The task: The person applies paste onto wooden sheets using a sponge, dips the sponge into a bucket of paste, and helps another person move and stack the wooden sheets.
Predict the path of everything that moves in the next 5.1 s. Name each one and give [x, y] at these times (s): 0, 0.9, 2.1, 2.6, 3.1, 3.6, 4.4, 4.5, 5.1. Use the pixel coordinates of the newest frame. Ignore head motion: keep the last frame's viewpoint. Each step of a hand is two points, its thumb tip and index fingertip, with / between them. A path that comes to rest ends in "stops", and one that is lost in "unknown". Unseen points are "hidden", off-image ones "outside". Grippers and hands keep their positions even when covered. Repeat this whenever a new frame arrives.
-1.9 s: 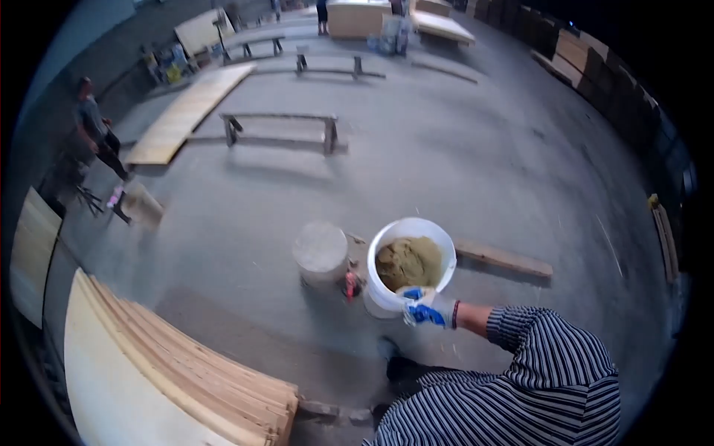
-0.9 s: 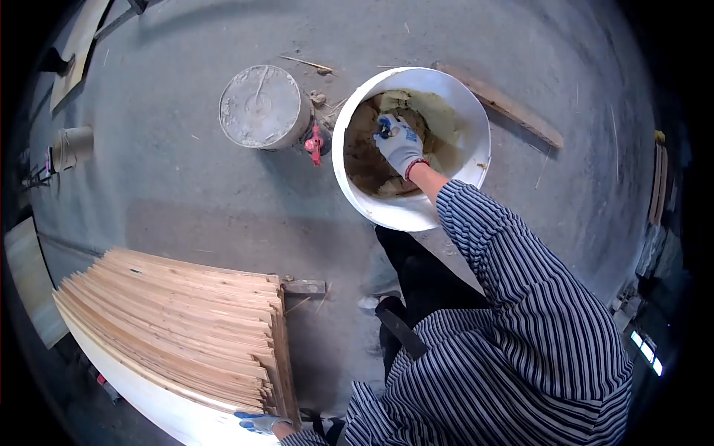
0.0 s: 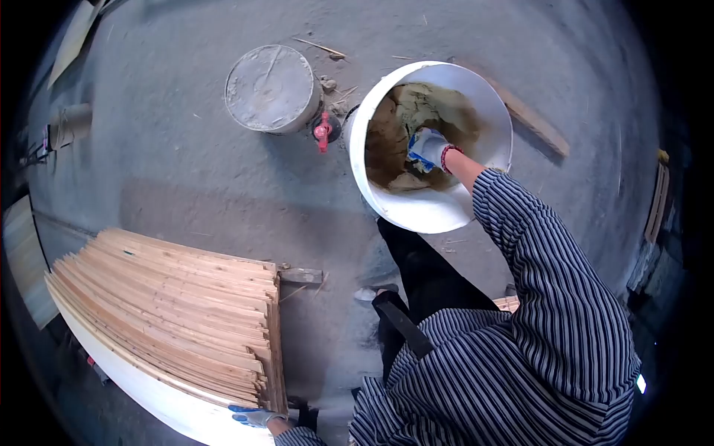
paste-covered scraper: [414, 159] [410, 165] [163, 436] [169, 401] [261, 438] [208, 437] outside outside [154, 391]
left hand: [242, 405]/[234, 414] [235, 406]/[233, 415] [254, 444]/[253, 445] [254, 444]/outside stops
right hand: [411, 151]/[417, 152] [425, 154]/[411, 152] [162, 438]/[158, 436] [164, 403]/[159, 398] [263, 439]/[258, 437] [203, 439]/[199, 436] outside outside [150, 393]/[146, 390]

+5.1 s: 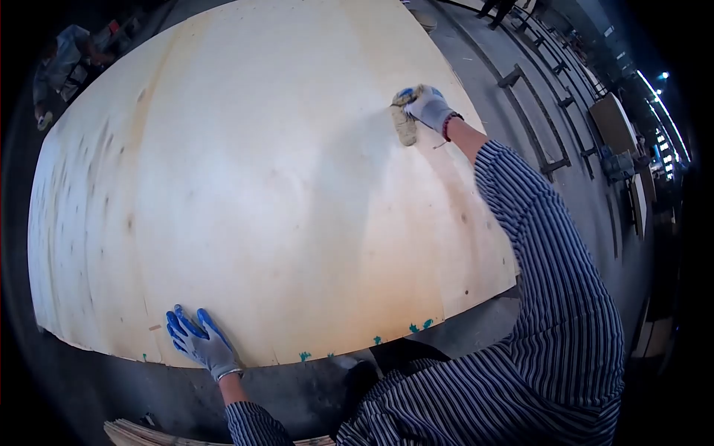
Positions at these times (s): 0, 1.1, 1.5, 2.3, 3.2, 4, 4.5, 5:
paste-covered scraper: [404, 116] [383, 249] [346, 300] [282, 352] [156, 221] [202, 316] [202, 344] [153, 223]
left hand: [198, 314]/[176, 309] [194, 312]/[178, 305] [190, 316]/[174, 307] [149, 336]/[142, 325] [110, 314]/[100, 307] [110, 316]/[102, 310] [108, 314]/[101, 308] [94, 313]/[88, 308]
right hand: [408, 107]/[408, 103] [392, 241]/[385, 237] [358, 304]/[345, 297] [289, 354]/[281, 346] [154, 217]/[156, 214] [201, 317]/[203, 308] [205, 349]/[201, 340] [151, 220]/[151, 210]

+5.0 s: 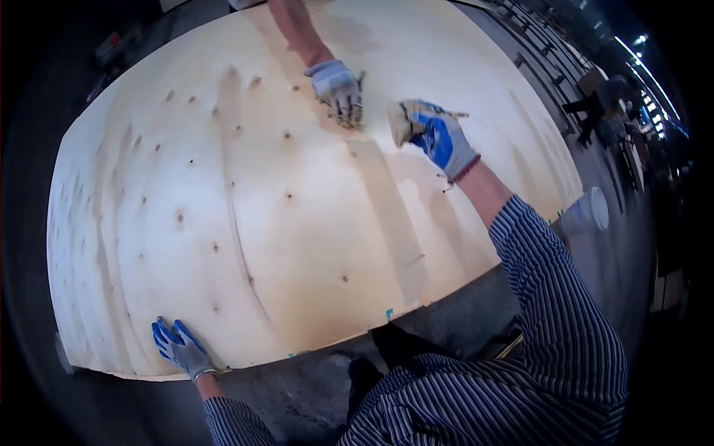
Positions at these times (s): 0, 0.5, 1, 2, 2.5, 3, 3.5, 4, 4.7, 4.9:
paste-covered scraper: [406, 123] [356, 97] [365, 146] [354, 261] [216, 265] [204, 323] [180, 349] [156, 380] [132, 397] [118, 412]
right hand: [414, 115]/[403, 109] [352, 98]/[358, 91] [372, 148]/[364, 139] [365, 262]/[350, 252] [213, 257]/[205, 249] [213, 326]/[200, 316] [179, 351]/[178, 339] [157, 381]/[149, 370] [127, 395]/[127, 388] [115, 409]/[116, 407]

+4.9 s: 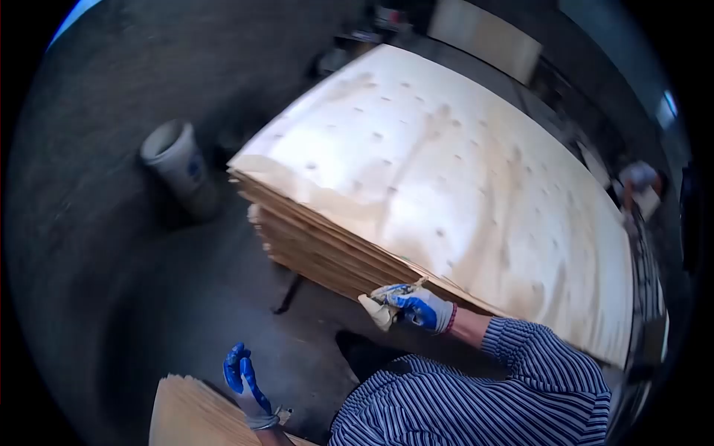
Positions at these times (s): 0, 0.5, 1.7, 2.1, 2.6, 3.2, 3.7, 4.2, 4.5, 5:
paste-covered scraper: [383, 306] [374, 369] [349, 353] [399, 296] [427, 347] [500, 421] outside [515, 351] [523, 339] [519, 365]
left hand: [249, 364]/[243, 351] outside [506, 365]/[514, 378] [502, 369]/[511, 381] [503, 369]/[512, 381] [554, 384]/[561, 388] stops
right hand: [398, 301]/[384, 298] [366, 356]/[352, 362] [340, 347]/[336, 351] [401, 287]/[403, 302] [426, 343]/[422, 352] [500, 417]/[494, 427] outside [515, 342]/[517, 351] [523, 336]/[523, 344] [519, 360]/[519, 367]

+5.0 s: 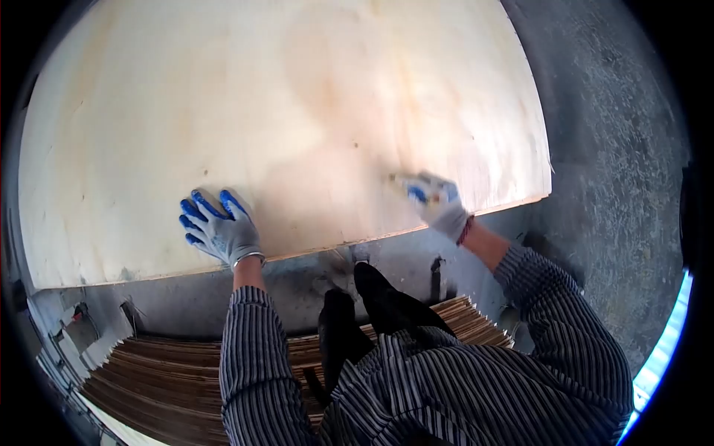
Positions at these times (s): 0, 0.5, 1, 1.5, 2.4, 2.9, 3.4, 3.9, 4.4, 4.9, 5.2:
paste-covered scraper: [403, 184] [298, 180] [200, 273] [85, 101] [106, 282] [95, 172] [85, 238] [76, 286] [47, 254] [21, 171] [36, 148]
left hand: [223, 195]/[192, 194] [218, 203]/[194, 194] [87, 276]/[78, 269] [68, 247]/[60, 244] stops
right hand: [412, 191]/[403, 181] [306, 183]/[305, 171] [203, 264]/[198, 254] [84, 101]/[86, 96] [114, 299]/[105, 286] [92, 165]/[94, 158] [82, 233]/[84, 224] [76, 287]/[74, 280] [43, 250]/[44, 244] [19, 169]/[21, 165] [33, 142]/[35, 138]

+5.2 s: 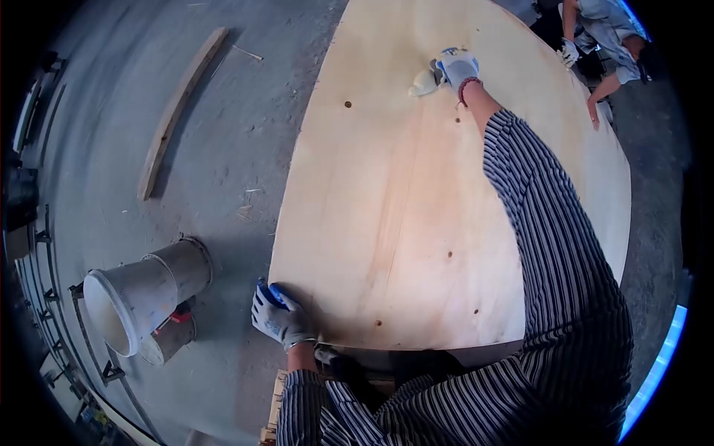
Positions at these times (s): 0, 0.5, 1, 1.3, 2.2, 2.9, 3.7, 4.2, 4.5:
paste-covered scraper: [427, 78] [401, 237] [373, 351] [414, 272] [485, 338] [512, 312] [281, 353] [47, 323] [83, 317]
left hand: [274, 288]/[262, 281] [277, 288]/[265, 282] [281, 291]/[275, 285] [279, 289]/[271, 282] [283, 291]/[274, 284] [283, 288]/[271, 283] [217, 323]/[223, 309] [167, 418]/[167, 411] [168, 418]/[167, 411]
right hand: [437, 64]/[439, 63] [403, 245]/[402, 236] [383, 358]/[377, 345] [428, 272]/[422, 258] [487, 342]/[493, 331] [513, 312]/[519, 304] [290, 354]/[290, 342] [48, 324]/[45, 319] [85, 326]/[80, 311]

